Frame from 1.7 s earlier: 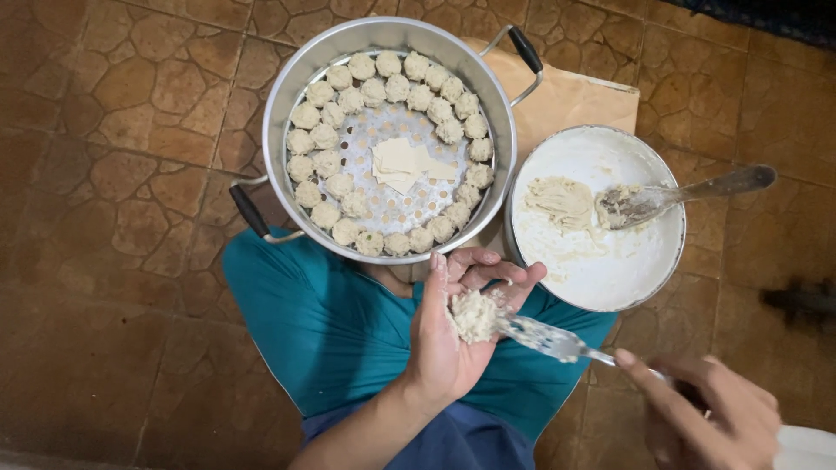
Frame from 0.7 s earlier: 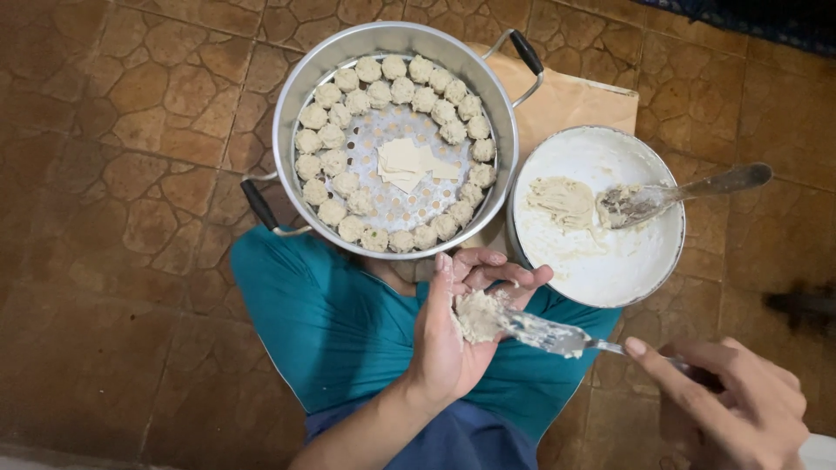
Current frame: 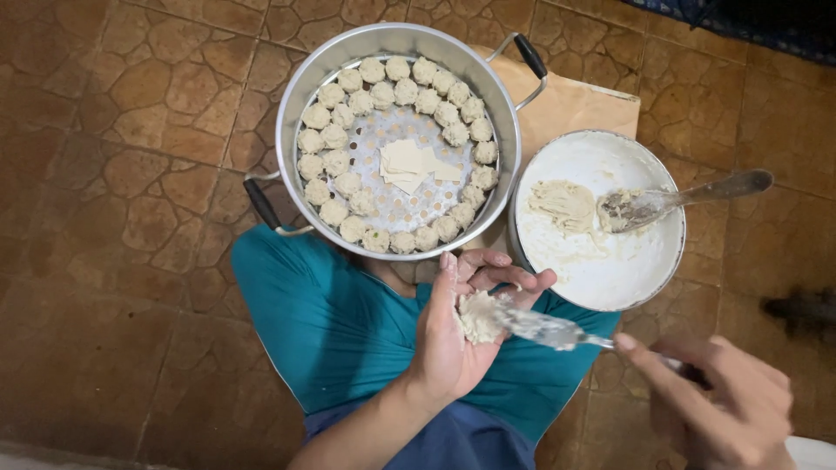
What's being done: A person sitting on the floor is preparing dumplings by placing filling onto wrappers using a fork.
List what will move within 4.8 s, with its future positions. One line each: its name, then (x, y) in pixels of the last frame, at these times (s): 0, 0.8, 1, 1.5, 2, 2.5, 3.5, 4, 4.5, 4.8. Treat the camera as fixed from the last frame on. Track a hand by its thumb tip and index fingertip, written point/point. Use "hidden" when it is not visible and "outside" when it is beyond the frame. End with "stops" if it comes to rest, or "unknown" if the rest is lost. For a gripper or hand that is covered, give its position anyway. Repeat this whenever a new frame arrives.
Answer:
metal fork: (596, 341) (591, 345) (604, 348) (584, 336) (620, 344) (598, 331) (588, 355) (587, 346) (594, 351) (601, 356)
ball of dumpling filling: (479, 317) (474, 314) (475, 311) (473, 307) (472, 308) (479, 315) (475, 308) (481, 312) (498, 321) (505, 318)
left hand: (447, 258)/(506, 268) (434, 257)/(493, 265) (429, 255)/(489, 260) (442, 254)/(490, 251) (434, 248)/(483, 243) (441, 258)/(499, 252) (436, 255)/(480, 248) (444, 261)/(498, 258) (456, 267)/(514, 266) (467, 259)/(519, 265)
right hand: (664, 342)/(622, 336) (661, 357)/(619, 345) (661, 359)/(629, 345) (646, 347)/(605, 334) (710, 355)/(652, 346) (674, 344)/(626, 336) (648, 365)/(617, 357) (661, 357)/(619, 348) (667, 374)/(625, 356) (676, 382)/(638, 359)

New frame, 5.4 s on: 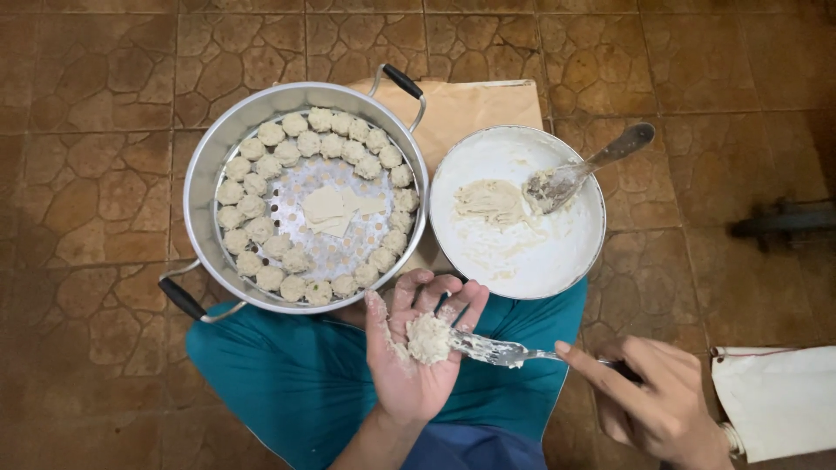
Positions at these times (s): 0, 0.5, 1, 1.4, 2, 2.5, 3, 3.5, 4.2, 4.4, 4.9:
metal fork: (542, 354) (540, 341) (534, 345) (524, 347) (533, 347) (548, 331) (530, 321) (529, 331) (525, 320) (539, 327) (538, 328)
ball of dumpling filling: (428, 338) (414, 337) (402, 335) (409, 341) (411, 341) (405, 337) (415, 330) (405, 333) (413, 340) (409, 337) (406, 335)
left hand: (369, 293)/(427, 282) (367, 284)/(410, 273) (355, 296)/(394, 282) (366, 299)/(412, 289) (362, 297)/(405, 286) (355, 294)/(396, 281) (362, 284)/(412, 260) (366, 288)/(398, 268) (369, 295)/(415, 271) (371, 292)/(409, 269) (357, 293)/(403, 266)
right hand: (609, 356)/(564, 343) (598, 329)/(558, 332) (575, 338)/(548, 334) (564, 333)/(537, 337) (586, 336)/(547, 337) (611, 318)/(566, 320) (593, 312)/(544, 313) (601, 323)/(545, 322) (597, 321)/(545, 313) (622, 310)/(557, 318) (619, 318)/(554, 317)

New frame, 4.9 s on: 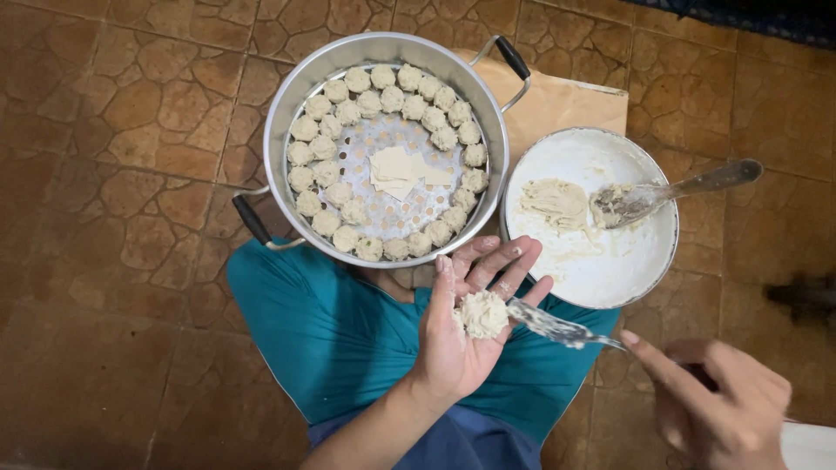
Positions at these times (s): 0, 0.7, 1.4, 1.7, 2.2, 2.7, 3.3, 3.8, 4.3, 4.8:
metal fork: (605, 341) (609, 339) (594, 332) (602, 346) (541, 358) (534, 351) (578, 352) (566, 361) (593, 392) (606, 356)
left hand: (442, 261)/(494, 246) (437, 261)/(490, 259) (429, 250)/(475, 240) (425, 253)/(481, 242) (406, 262)/(483, 245) (391, 287)/(495, 252) (387, 273)/(485, 246) (422, 264)/(487, 256) stops
right hand: (696, 351)/(630, 334) (684, 348)/(633, 334) (658, 337)/(618, 329) (667, 350)/(625, 342) (616, 385)/(567, 356) (590, 363)/(558, 344) (668, 361)/(604, 350) (628, 397)/(600, 356) (698, 436)/(626, 396) (670, 389)/(636, 353)

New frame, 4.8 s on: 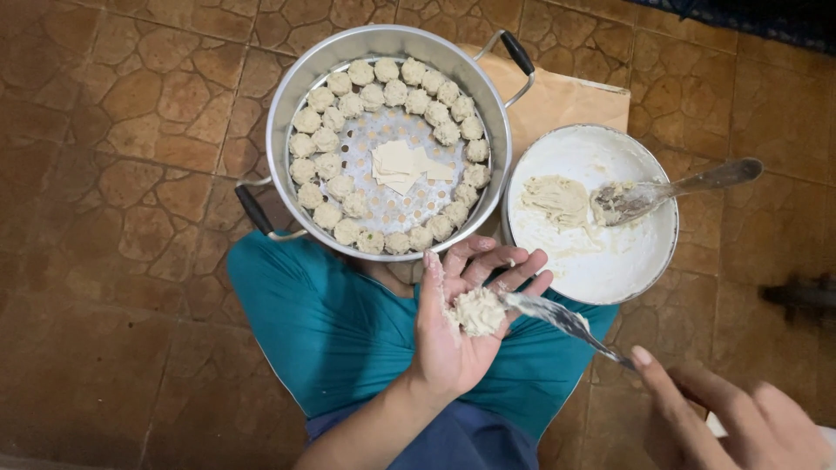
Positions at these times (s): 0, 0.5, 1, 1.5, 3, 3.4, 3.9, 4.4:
metal fork: (609, 352) (593, 357) (589, 349) (586, 345) (614, 253) (592, 241) (619, 253) (568, 312)
ball of dumpling filling: (479, 311) (476, 305) (473, 318) (477, 313) (479, 288) (486, 281) (481, 278) (487, 283)
left hand: (429, 255)/(489, 249) (426, 249)/(484, 243) (428, 251)/(481, 233) (420, 252)/(482, 236) (433, 244)/(487, 227) (437, 238)/(496, 223) (431, 234)/(492, 219) (444, 235)/(503, 227)
right hand: (672, 386)/(640, 350) (657, 400)/(632, 358) (680, 383)/(616, 348) (661, 359)/(610, 340) (642, 275)/(633, 278) (620, 261)/(609, 271) (632, 256)/(625, 258) (629, 321)/(591, 308)

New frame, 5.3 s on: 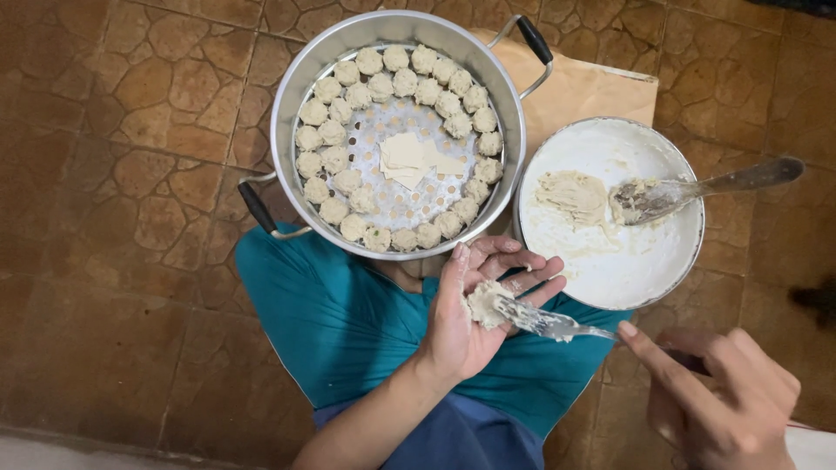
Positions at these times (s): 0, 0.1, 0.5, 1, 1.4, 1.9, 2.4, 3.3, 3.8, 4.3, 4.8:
metal fork: (594, 332) (598, 337) (597, 336) (598, 349) (588, 345) (582, 328) (584, 323) (619, 360) (599, 360) (606, 360) (621, 362)
ball of dumpling filling: (489, 304) (490, 304) (485, 301) (484, 298) (489, 307) (485, 312) (483, 318) (479, 309) stops
left hand: (463, 246)/(513, 255) (463, 244)/(514, 254) (458, 243)/(510, 248) (456, 239)/(505, 242) (462, 248)/(515, 258) (460, 251)/(515, 259) (456, 252)/(513, 260) (449, 246)/(504, 254) (447, 245)/(503, 253) (443, 249)/(501, 257) (440, 249)/(494, 253)
right hand: (685, 338)/(631, 325) (683, 341)/(631, 333) (682, 340)/(630, 332) (697, 379)/(633, 344) (679, 362)/(621, 337) (664, 333)/(608, 323) (674, 334)/(618, 316) (688, 404)/(651, 346) (641, 375)/(651, 409) (641, 374)/(689, 433) (681, 423)/(644, 347)

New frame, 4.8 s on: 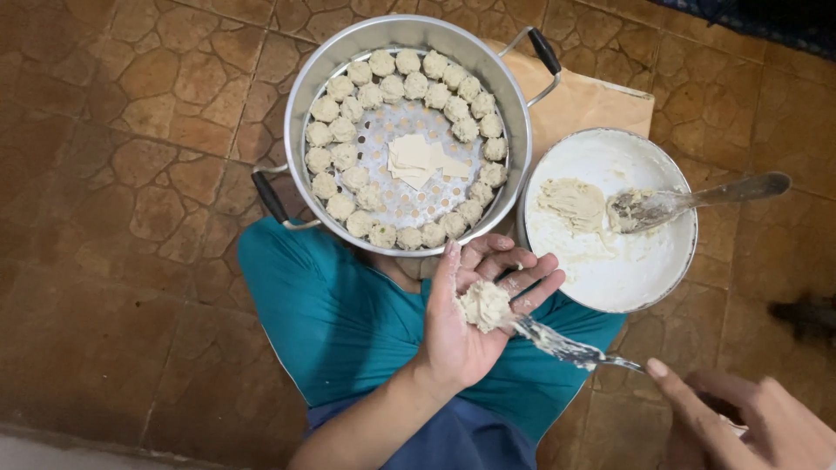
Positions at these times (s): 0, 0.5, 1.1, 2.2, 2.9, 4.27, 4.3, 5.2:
metal fork: (620, 362) (616, 347) (573, 355) (588, 347) (624, 351) (595, 362) (601, 362) (596, 337)
left hand: (454, 244)/(506, 249) (456, 246)/(511, 255) (456, 244)/(510, 255) (457, 247)/(510, 259) (454, 251)/(508, 261) (444, 248)/(501, 247) (445, 248)/(501, 246) (438, 251)/(501, 260)
right hand: (676, 422)/(643, 346) (722, 356)/(651, 346) (660, 386)/(609, 356) (697, 362)/(624, 341) (696, 386)/(657, 335) (665, 420)/(625, 365) (673, 425)/(631, 364) (701, 359)/(631, 330)

